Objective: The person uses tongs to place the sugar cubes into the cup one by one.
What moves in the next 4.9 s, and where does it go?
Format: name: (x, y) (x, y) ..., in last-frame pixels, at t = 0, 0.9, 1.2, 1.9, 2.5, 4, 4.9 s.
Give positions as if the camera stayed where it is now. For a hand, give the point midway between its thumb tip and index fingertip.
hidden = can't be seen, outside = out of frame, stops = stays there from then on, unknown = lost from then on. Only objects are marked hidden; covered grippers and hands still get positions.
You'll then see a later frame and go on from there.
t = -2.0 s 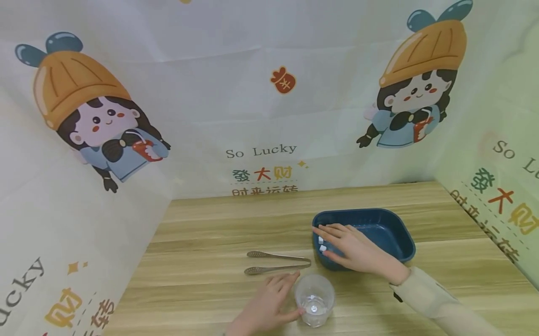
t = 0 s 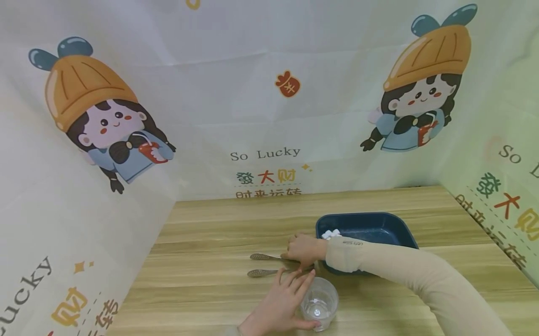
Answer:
metal tongs: (280, 264) (283, 262) (284, 259) (284, 254) (282, 252) (309, 212) (349, 202)
right hand: (283, 258) (289, 255) (292, 251) (290, 247) (275, 246) (305, 213) (341, 205)

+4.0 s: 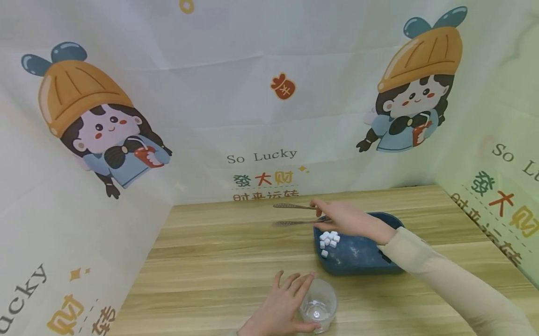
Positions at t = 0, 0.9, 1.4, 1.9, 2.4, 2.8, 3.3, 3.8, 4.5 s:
metal tongs: (307, 214) (346, 203) (361, 203) (365, 210) (365, 218) (362, 221) (358, 227) (357, 234) (357, 240)
right hand: (302, 214) (338, 206) (354, 207) (357, 212) (355, 217) (352, 220) (349, 226) (348, 232) (348, 242)

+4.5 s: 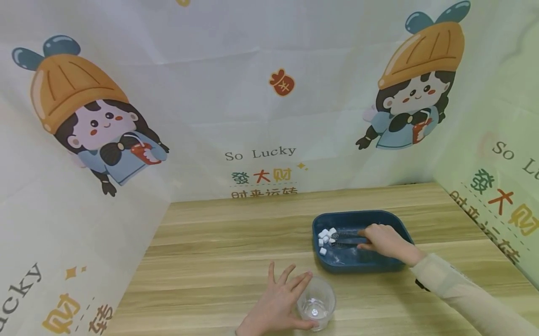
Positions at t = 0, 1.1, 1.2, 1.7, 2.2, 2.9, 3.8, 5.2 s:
metal tongs: (355, 238) (355, 239) (355, 240) (357, 235) (359, 226) (360, 219) (378, 241) (352, 287)
white sugar cube: (332, 241) (332, 241) (332, 241) (333, 237) (331, 226) (328, 215) (338, 235) (316, 292)
right hand: (347, 240) (345, 238) (345, 238) (347, 233) (350, 224) (352, 218) (376, 241) (345, 279)

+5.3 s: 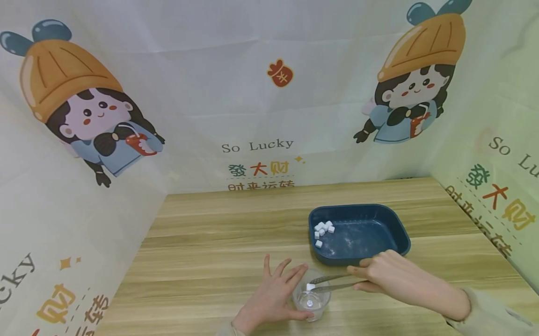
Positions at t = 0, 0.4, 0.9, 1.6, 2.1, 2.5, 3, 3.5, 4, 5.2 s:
metal tongs: (345, 280) (342, 278) (344, 279) (356, 276) (367, 267) (374, 255) (379, 240) (381, 229) (375, 224) (353, 225)
white sugar cube: (311, 286) (309, 286) (305, 304) stops
right hand: (339, 272) (334, 272) (337, 270) (349, 268) (360, 259) (365, 248) (370, 235) (371, 225) (363, 222) (346, 224)

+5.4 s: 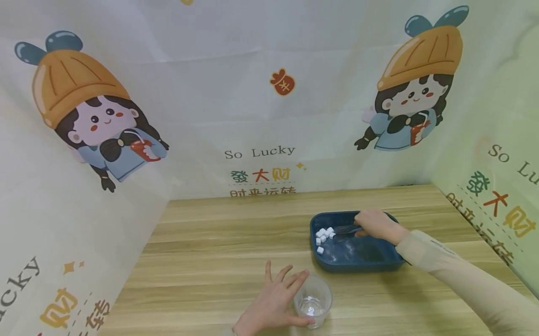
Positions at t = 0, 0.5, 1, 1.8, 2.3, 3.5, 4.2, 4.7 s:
metal tongs: (353, 231) (352, 231) (352, 230) (369, 232) (379, 233) (394, 241) (381, 257) (365, 268)
white sugar cube: (332, 235) (332, 235) (333, 235) (347, 234) (353, 234) (355, 239) (337, 257) (322, 271)
right hand: (347, 229) (344, 229) (345, 228) (359, 229) (368, 231) (382, 239) (372, 253) (356, 261)

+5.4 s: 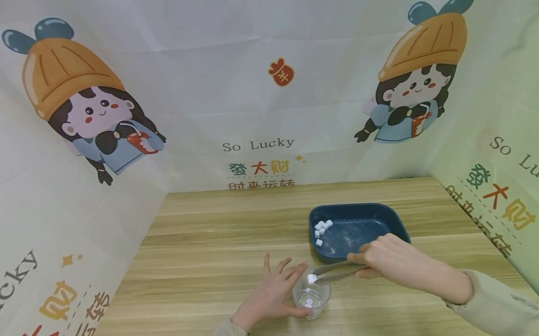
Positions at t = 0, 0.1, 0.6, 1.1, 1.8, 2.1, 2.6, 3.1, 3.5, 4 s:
metal tongs: (347, 269) (347, 270) (347, 271) (347, 271) (357, 274) (365, 271) (375, 259) (379, 242) (377, 229) (371, 220)
white sugar cube: (312, 278) (312, 280) (315, 300) stops
right hand: (339, 261) (339, 261) (339, 262) (339, 263) (348, 265) (355, 265) (365, 253) (368, 237) (367, 225) (360, 219)

